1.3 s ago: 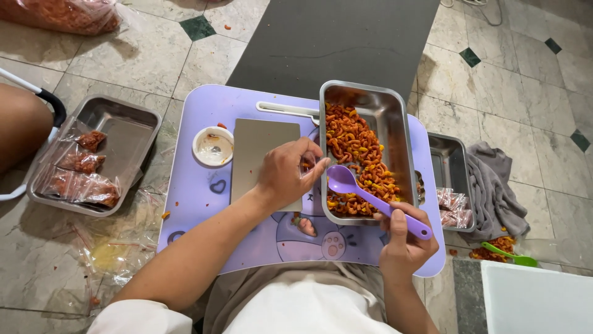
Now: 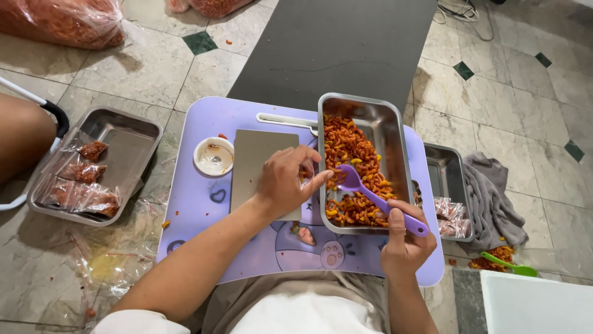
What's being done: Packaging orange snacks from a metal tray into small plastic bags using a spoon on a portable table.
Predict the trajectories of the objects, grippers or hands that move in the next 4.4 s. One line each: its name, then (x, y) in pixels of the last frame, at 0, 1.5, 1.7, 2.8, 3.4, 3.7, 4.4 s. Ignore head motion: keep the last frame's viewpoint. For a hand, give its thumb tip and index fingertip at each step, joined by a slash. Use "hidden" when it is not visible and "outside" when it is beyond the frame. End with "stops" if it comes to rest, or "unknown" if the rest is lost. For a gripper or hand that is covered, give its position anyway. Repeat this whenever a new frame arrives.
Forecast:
purple plastic spoon: (378, 201) (405, 217) (415, 208) (413, 209) (382, 199) (372, 200) (359, 214)
right hand: (397, 208)/(390, 200) (416, 232)/(411, 227) (419, 226)/(415, 219) (431, 222)/(424, 216) (405, 239)/(403, 226) (390, 238)/(390, 225) (379, 248)/(376, 236)

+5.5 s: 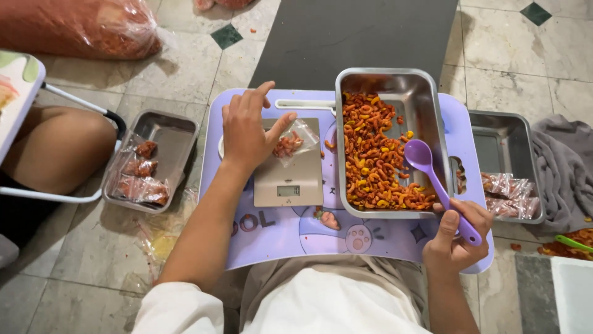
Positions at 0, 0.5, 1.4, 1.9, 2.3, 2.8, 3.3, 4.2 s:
purple plastic spoon: (441, 191) (434, 185) (421, 179) (427, 183) (429, 186) (432, 171) (416, 172) (424, 179)
small clear plastic snack bag: (293, 142) (293, 142) (293, 142) (293, 142) (293, 142) (305, 130) (296, 139) (296, 142)
left hand: (294, 113)/(274, 85) (318, 144)/(293, 100) (328, 153)/(327, 141) (335, 148)/(326, 145) (366, 144)/(357, 118) (322, 147)/(287, 101) (319, 162)/(296, 111) (309, 156)/(299, 131)
right hand: (451, 210)/(451, 202) (444, 207)/(445, 198) (428, 202)/(432, 190) (436, 204)/(439, 193) (437, 207)/(438, 195) (429, 199)/(429, 190) (419, 192)/(421, 180) (441, 202)/(437, 190)

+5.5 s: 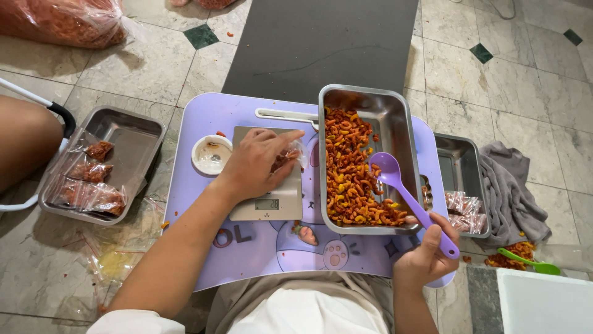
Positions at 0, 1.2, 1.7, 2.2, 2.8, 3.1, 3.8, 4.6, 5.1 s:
purple plastic spoon: (411, 202) (344, 193) (404, 192) (415, 195) (361, 189) (319, 195) (400, 173) (409, 180) (338, 189)
small clear plastic snack bag: (289, 156) (289, 156) (274, 164) (280, 165) (282, 161) stops
left hand: (295, 160)/(302, 134) (300, 158)/(298, 129) (285, 161)/(285, 133) (292, 193)/(295, 131) (296, 179)/(296, 125) (293, 175)/(291, 123) (290, 179)/(296, 122) (289, 180)/(293, 130) (289, 177)/(290, 125)
right hand: (436, 227)/(431, 216) (354, 236)/(354, 221) (415, 206)/(413, 199) (437, 214)/(433, 206) (379, 217)/(378, 205) (331, 222)/(331, 211) (402, 186)/(408, 179) (429, 196)/(425, 188) (355, 217)/(355, 203)

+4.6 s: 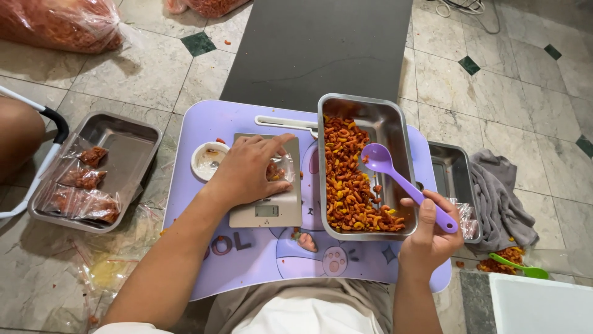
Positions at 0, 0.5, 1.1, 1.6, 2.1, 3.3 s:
purple plastic spoon: (408, 186) (341, 195) (398, 186) (407, 185) (341, 194) (400, 192)
left hand: (290, 188)/(294, 138) (290, 184)/(291, 133) (290, 187)/(293, 133) (291, 184)/(293, 129) (290, 184)/(286, 124) (292, 187)/(295, 135)
right hand: (428, 202)/(424, 195) (358, 223)/(357, 209) (411, 196)/(410, 189) (422, 198)/(422, 190) (352, 221)/(352, 210) (420, 205)/(417, 199)

